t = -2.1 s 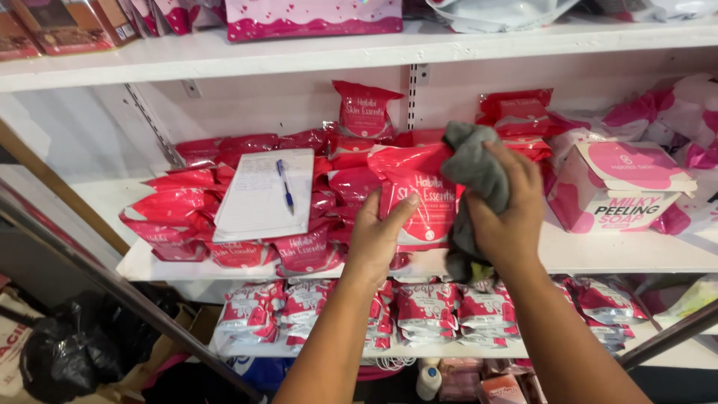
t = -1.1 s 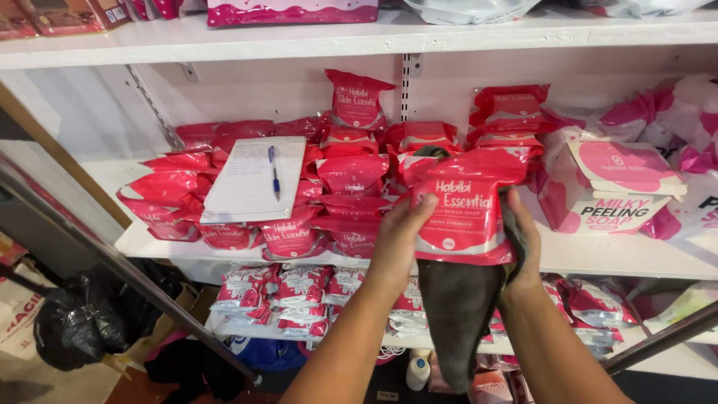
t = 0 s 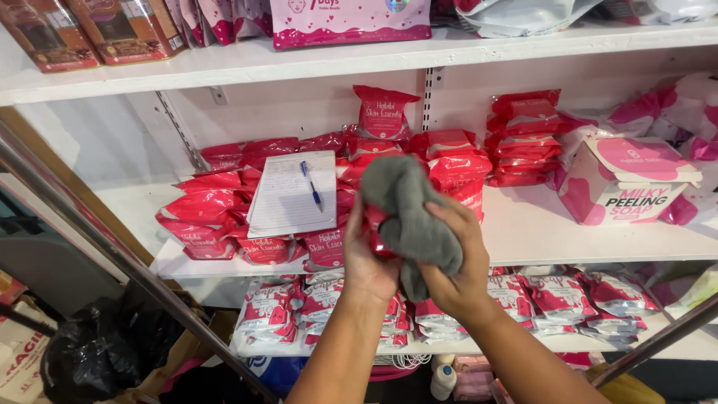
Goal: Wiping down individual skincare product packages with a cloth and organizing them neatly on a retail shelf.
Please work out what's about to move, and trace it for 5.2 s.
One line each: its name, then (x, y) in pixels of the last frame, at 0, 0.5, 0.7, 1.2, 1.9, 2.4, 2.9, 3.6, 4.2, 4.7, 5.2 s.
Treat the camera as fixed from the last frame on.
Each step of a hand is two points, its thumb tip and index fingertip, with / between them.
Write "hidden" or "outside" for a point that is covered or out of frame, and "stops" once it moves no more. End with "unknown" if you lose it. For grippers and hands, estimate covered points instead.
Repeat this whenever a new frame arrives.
gray and yellow cloth: (411, 215) (402, 224) (457, 202) (383, 195) (389, 192) (408, 204) stops
red Habibi skincare packet: (378, 228) (374, 220) (372, 217) (336, 205) (343, 186) (392, 152) (469, 173) (548, 173) (533, 197) (527, 207) (530, 206)
left hand: (355, 195)/(389, 182) (367, 218)/(408, 201) (331, 200)/(376, 191) (317, 181)/(350, 176) (327, 178)/(342, 176) (382, 186)/(358, 148) (468, 189)/(468, 176) (542, 185)/(540, 182) (546, 226)/(512, 194) (533, 234)/(513, 196) (536, 229)/(523, 200)
right hand: (422, 249)/(433, 207) (410, 260)/(419, 228) (463, 218)/(479, 181) (395, 214)/(388, 171) (374, 170)/(384, 133) (396, 188)/(418, 140) (526, 185)/(505, 173) (603, 185)/(588, 178) (570, 201)/(561, 199) (544, 218)/(552, 206) (556, 217)/(559, 204)

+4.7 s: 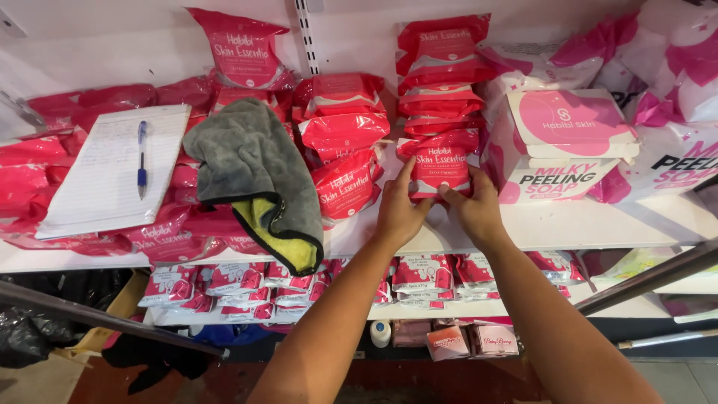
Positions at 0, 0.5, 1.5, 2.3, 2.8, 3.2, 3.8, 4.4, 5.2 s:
gray and yellow cloth: (258, 177) (258, 177) (258, 177) (258, 177) (258, 177) (258, 177) (258, 177) (215, 154) (265, 178)
left hand: (432, 203)/(411, 155) (437, 197)/(422, 160) (434, 199)/(434, 179) (433, 198)/(436, 175) (431, 198)/(437, 179) (395, 199)/(386, 150) (179, 219)/(126, 161) (207, 264)/(128, 184) (199, 258)/(184, 228)
right hand: (443, 185)/(459, 167) (460, 182)/(466, 164) (450, 200)/(455, 162) (456, 201)/(452, 165) (455, 197)/(451, 165) (402, 199)/(407, 156) (229, 231)/(222, 168) (172, 190)/(216, 123) (235, 232)/(260, 206)

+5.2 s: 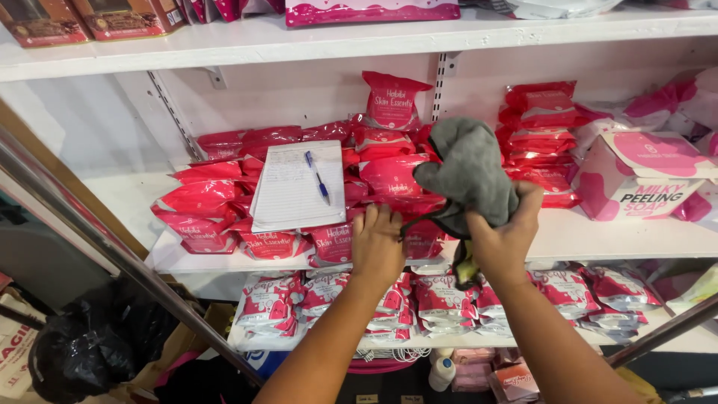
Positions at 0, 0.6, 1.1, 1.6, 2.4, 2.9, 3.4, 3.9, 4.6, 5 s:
gray and yellow cloth: (468, 180) (482, 207) (434, 241) (360, 285) (402, 295) (468, 250) (498, 235) (507, 217) (416, 232) (470, 234)
pink Habibi skincare packet: (415, 233) (424, 221) (409, 213) (410, 216) (399, 197) (431, 191) (453, 191) (430, 208) (428, 214) (427, 218)
left hand: (402, 241)/(398, 216) (418, 231)/(396, 203) (401, 225)/(390, 206) (401, 223)/(383, 202) (382, 201)/(367, 188) (421, 195)/(385, 182) (456, 200)/(468, 201) (429, 216)/(408, 215) (413, 222)/(425, 213) (415, 219)/(409, 205)
right hand: (477, 207)/(509, 186) (480, 233)/(509, 205) (426, 256)/(450, 236) (342, 291)/(354, 262) (390, 296)/(406, 270) (481, 236)/(502, 193) (520, 205)/(522, 192) (530, 188)/(532, 175) (416, 263)/(422, 230) (469, 230)/(489, 214)

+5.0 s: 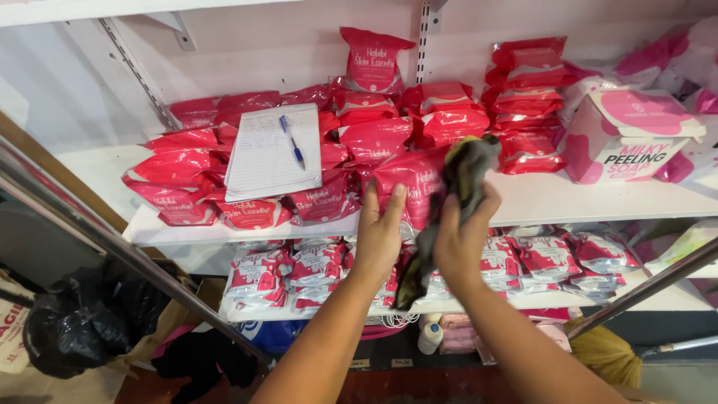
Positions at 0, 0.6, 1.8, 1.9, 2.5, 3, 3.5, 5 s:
gray and yellow cloth: (458, 202) (426, 274) (495, 127) (412, 187) (377, 152) (406, 162) (405, 147) (405, 147)
pink Habibi skincare packet: (413, 187) (459, 195) (407, 193) (402, 189) (368, 161) (340, 138) (330, 123) (550, 132)
left hand: (400, 187)/(395, 174) (412, 188)/(397, 164) (394, 192)/(390, 186) (390, 197)/(398, 189) (355, 169)/(355, 159) (304, 136)/(323, 135) (291, 137)/(329, 130) (540, 162)/(528, 143)
right hand: (456, 198)/(477, 181) (469, 200)/(453, 175) (459, 201)/(475, 150) (397, 239)/(385, 191) (379, 197)/(372, 160) (376, 116)/(389, 95) (357, 143)/(339, 140) (557, 166)/(583, 119)

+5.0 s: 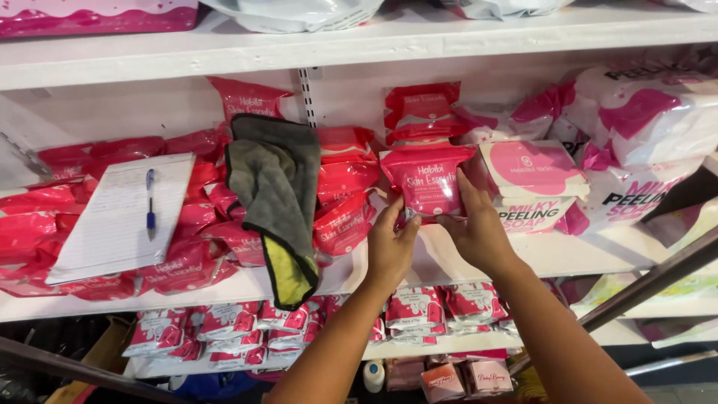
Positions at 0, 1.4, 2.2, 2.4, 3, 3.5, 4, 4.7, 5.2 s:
left hand: (419, 217)/(408, 194) (429, 225)/(433, 197) (430, 232)/(432, 208) (428, 234)/(431, 205) (429, 235)/(432, 203) (427, 231)/(423, 195) (391, 230)/(373, 191) (221, 206)/(185, 159) (232, 189)/(201, 136)
right hand: (439, 220)/(460, 169) (440, 232)/(445, 201) (442, 236)/(445, 203) (443, 236)/(442, 202) (443, 238)/(441, 202) (444, 237)/(449, 205) (404, 243)/(416, 195) (230, 216)/(226, 166) (248, 177)/(243, 128)

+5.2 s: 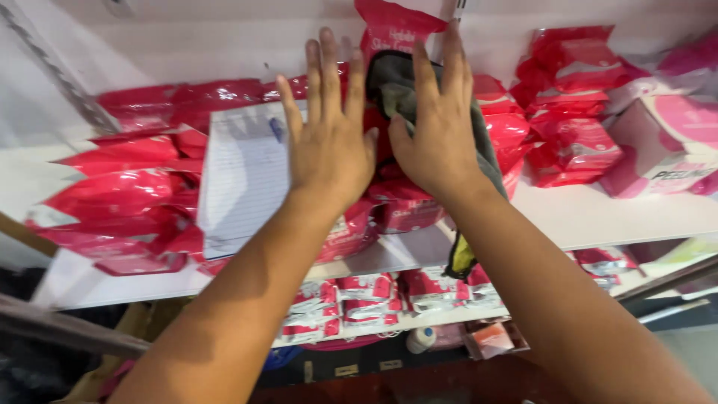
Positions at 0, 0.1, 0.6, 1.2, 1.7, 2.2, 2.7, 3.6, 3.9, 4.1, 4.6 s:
gray and yellow cloth: (432, 129) (432, 129) (432, 129) (432, 129) (432, 129) (432, 129) (432, 129) (406, 166) (424, 160) (468, 166) (468, 286)
pink Habibi skincare packet: (397, 31) (397, 31) (397, 31) (402, 15) (403, 34) (396, 52) (412, 189) (274, 262) (278, 258) (314, 244) (411, 236)
left hand: (375, 135)/(353, 50) (375, 128)/(358, 47) (401, 78)/(372, 21) (420, 58)/(354, 24) (415, 62)/(370, 28) (392, 89)/(365, 64) (397, 212)/(364, 185) (263, 261)/(268, 234) (224, 249)/(257, 233) (253, 237)/(286, 227) (434, 256)/(419, 234)
right hand: (400, 118)/(422, 40) (404, 113)/(421, 41) (400, 89)/(420, 39) (419, 70)/(438, 24) (417, 74)/(426, 32) (421, 71)/(429, 17) (435, 206)/(465, 160) (407, 172)/(430, 134) (444, 148)/(463, 134) (539, 160)/(547, 147) (478, 245)/(510, 200)

